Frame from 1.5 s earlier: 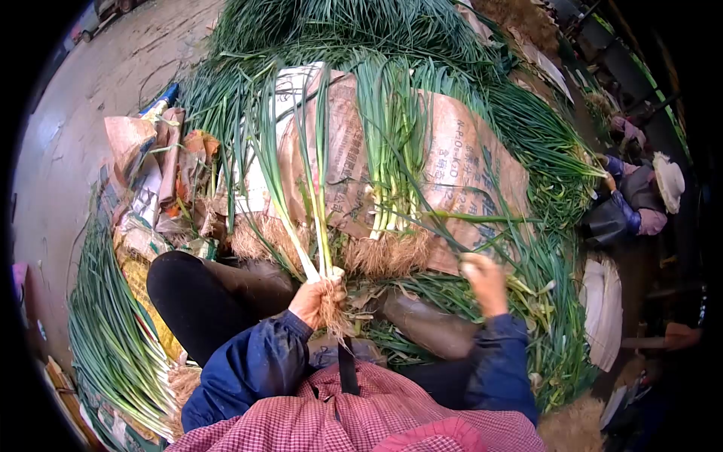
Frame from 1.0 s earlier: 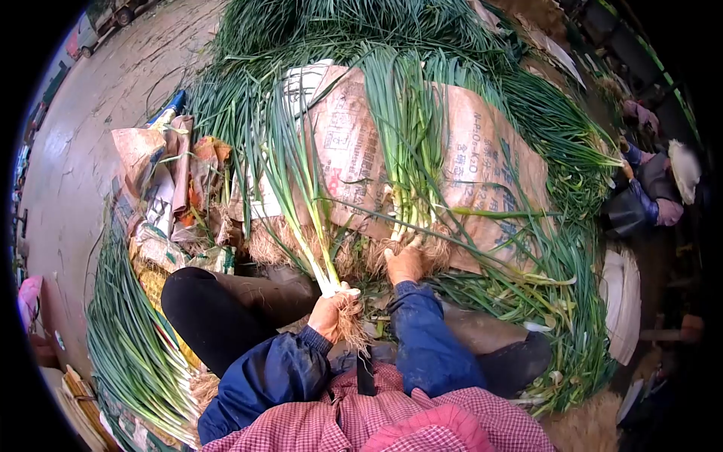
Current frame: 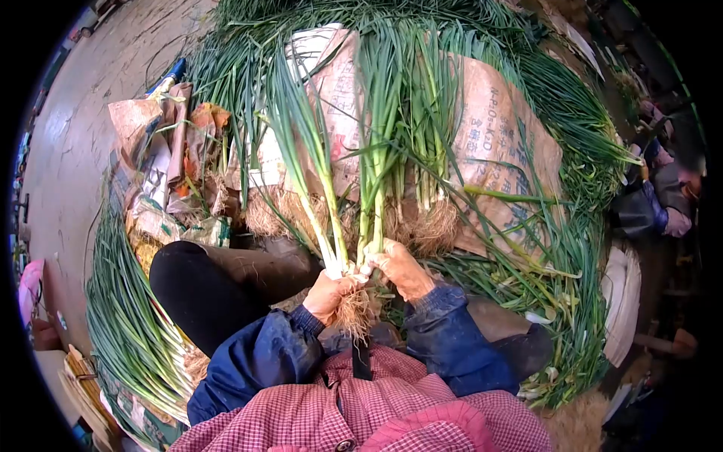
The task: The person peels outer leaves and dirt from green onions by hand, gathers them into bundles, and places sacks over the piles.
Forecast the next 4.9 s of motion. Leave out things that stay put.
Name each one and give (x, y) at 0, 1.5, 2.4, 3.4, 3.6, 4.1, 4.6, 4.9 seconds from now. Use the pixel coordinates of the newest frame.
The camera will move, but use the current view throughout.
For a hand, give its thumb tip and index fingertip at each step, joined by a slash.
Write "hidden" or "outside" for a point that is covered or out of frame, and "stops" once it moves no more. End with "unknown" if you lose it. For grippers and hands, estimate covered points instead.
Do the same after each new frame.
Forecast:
large bunch of green onions: (319, 203) (315, 210) (310, 212) (320, 211) (317, 217) (307, 209) (327, 226) (339, 224)
left hand: (361, 276)/(361, 270) (353, 280)/(346, 271) (348, 269)/(341, 263) (352, 282)/(355, 275) (352, 294)/(355, 281) (352, 285)/(349, 272) (367, 294)/(364, 278) (369, 305)/(369, 287)
right hand: (374, 238)/(371, 236) (415, 217)/(409, 213) (389, 294)/(389, 291) (397, 286)/(406, 280) (372, 219)/(376, 211) (372, 245)/(373, 251) (390, 240)/(391, 247) (393, 244)/(383, 247)

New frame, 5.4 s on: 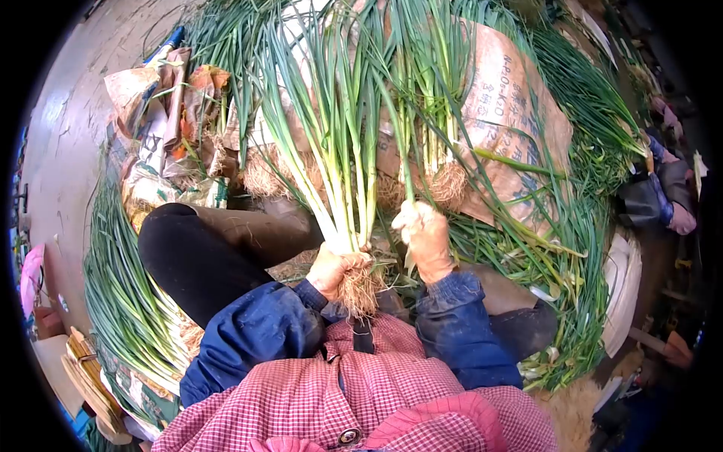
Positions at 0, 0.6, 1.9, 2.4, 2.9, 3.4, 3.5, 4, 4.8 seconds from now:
large bunch of green onions: (339, 181) (335, 183) (319, 160) (325, 165) (322, 168) (322, 167) (327, 168) (331, 172) (317, 163)
left hand: (367, 261)/(366, 245) (368, 265)/(365, 248) (362, 249)/(361, 227) (367, 258)/(370, 239) (358, 253)/(368, 238) (347, 253)/(361, 241) (346, 251)/(363, 239) (349, 256)/(367, 238) (359, 257)/(366, 232)
right hand: (397, 204)/(394, 212) (368, 189)/(378, 194) (380, 179)/(389, 191) (394, 166)/(396, 169) (478, 206)/(468, 214) (480, 229)/(470, 223) (453, 207)/(444, 200) (385, 228)/(379, 233) (409, 186)/(414, 183)

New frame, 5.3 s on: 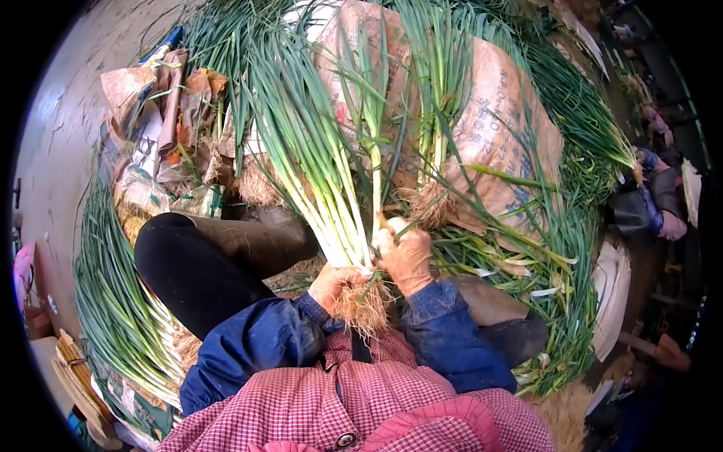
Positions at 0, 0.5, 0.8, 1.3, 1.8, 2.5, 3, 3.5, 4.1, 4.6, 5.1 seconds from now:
large bunch of green onions: (325, 192) (322, 186) (308, 189) (319, 188) (327, 195) (323, 184) (303, 170) (325, 180) (330, 169) (326, 188) (319, 183)
small bunch of green onions: (436, 124) (436, 124) (436, 124) (436, 124) (436, 124) (436, 124) (436, 124) (436, 124) (442, 138) (444, 121) (444, 121)
left hand: (366, 275)/(369, 257) (346, 272)/(362, 252) (335, 264)/(352, 243) (367, 267)/(365, 252) (370, 270)/(367, 261) (377, 274)/(379, 258) (373, 275)/(376, 251) (354, 277)/(370, 248) (366, 258)/(381, 227) (367, 264)/(374, 242) (365, 254)/(367, 236)
right hand: (383, 233)/(381, 231) (411, 166)/(415, 154) (409, 254)/(404, 250) (371, 164)/(383, 170) (366, 169)/(380, 168) (435, 224)/(427, 213) (376, 247)/(381, 252) (461, 235)/(462, 220) (423, 190)/(427, 187) (409, 144)/(402, 140) (446, 226)/(431, 227)

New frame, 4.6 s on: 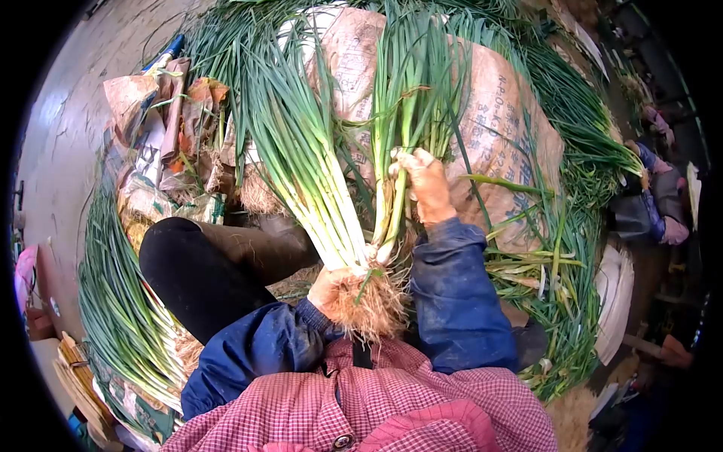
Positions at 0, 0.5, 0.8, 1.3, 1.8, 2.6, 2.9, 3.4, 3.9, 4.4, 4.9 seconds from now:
left hand: (364, 272)/(371, 250) (362, 262)/(364, 244) (361, 266)/(370, 249) (352, 270)/(364, 253) (357, 276)/(377, 245) (368, 293)/(378, 263) (369, 301)/(379, 271) (341, 295)/(374, 255) (354, 284)/(372, 261) (328, 284)/(367, 257) (334, 286)/(372, 260)
right hand: (405, 153)/(398, 149) (442, 235)/(427, 235) (452, 256)/(450, 234) (470, 258)/(463, 244) (478, 255)/(468, 251) (384, 177)/(389, 147) (358, 125)/(351, 126) (404, 229)/(412, 224) (387, 214)/(389, 221) (378, 222)/(374, 220) (398, 231)/(377, 231)

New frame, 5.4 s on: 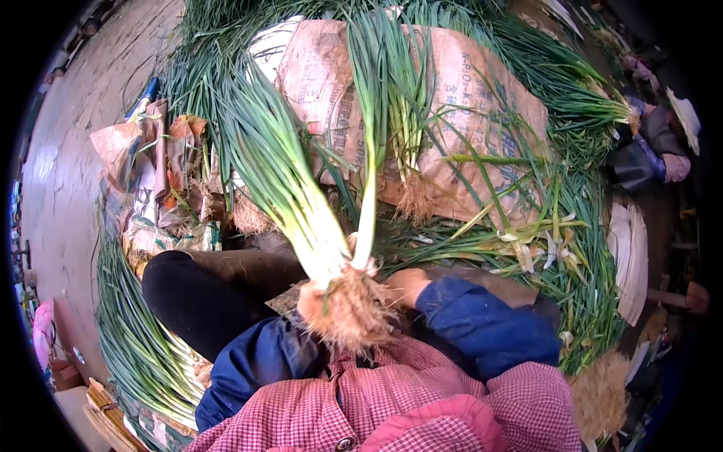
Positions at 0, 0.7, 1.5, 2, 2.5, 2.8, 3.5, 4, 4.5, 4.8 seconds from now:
large bunch of green onions: (307, 209) (300, 203) (284, 199) (134, 152) hidden (109, 383) (130, 350) stops
small bunch of green onions: (407, 124) (407, 124) (407, 124) (407, 124) (407, 124) (407, 124) (407, 124) (409, 106) (403, 96) (371, 135)
left hand: (315, 288)/(349, 257) (322, 281)/(346, 245) (323, 286)/(335, 269) (145, 342)/(142, 298) unknown
right hand: (391, 288)/(394, 284) (401, 173)/(415, 143) (382, 259)/(371, 254) (420, 259)/(418, 234) (425, 249)/(423, 238) (418, 257)/(415, 249) (487, 245)/(489, 241) (405, 158)/(410, 158) (395, 154)/(405, 153) (359, 210)/(360, 218)

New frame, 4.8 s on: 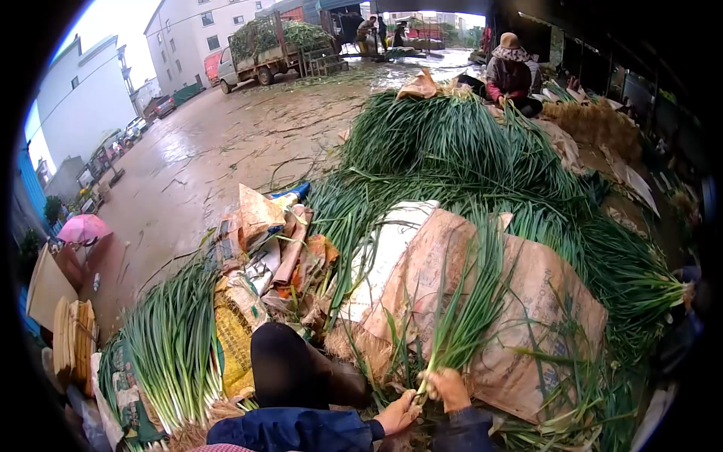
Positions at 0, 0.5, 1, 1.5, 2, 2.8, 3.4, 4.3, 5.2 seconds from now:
small bunch of green onions: (458, 328) (459, 357) (448, 359) (452, 366) (446, 359) (451, 334) (449, 329) (437, 339) (463, 339)
left hand: (423, 405)/(422, 396) (415, 397)/(416, 397) (405, 406)/(406, 399) (409, 404)/(411, 408) (404, 395)/(408, 398) (399, 386)/(406, 392) (418, 407)/(419, 403) (399, 396)/(397, 389) (408, 396)/(411, 395)
right hand: (429, 373)/(427, 378) (478, 396)/(471, 393) (446, 395)/(442, 395) (437, 394)/(439, 387) (423, 402)/(422, 397) (425, 378)/(421, 380) (442, 358)/(434, 359) (439, 359)/(439, 361) (446, 383)/(435, 383)

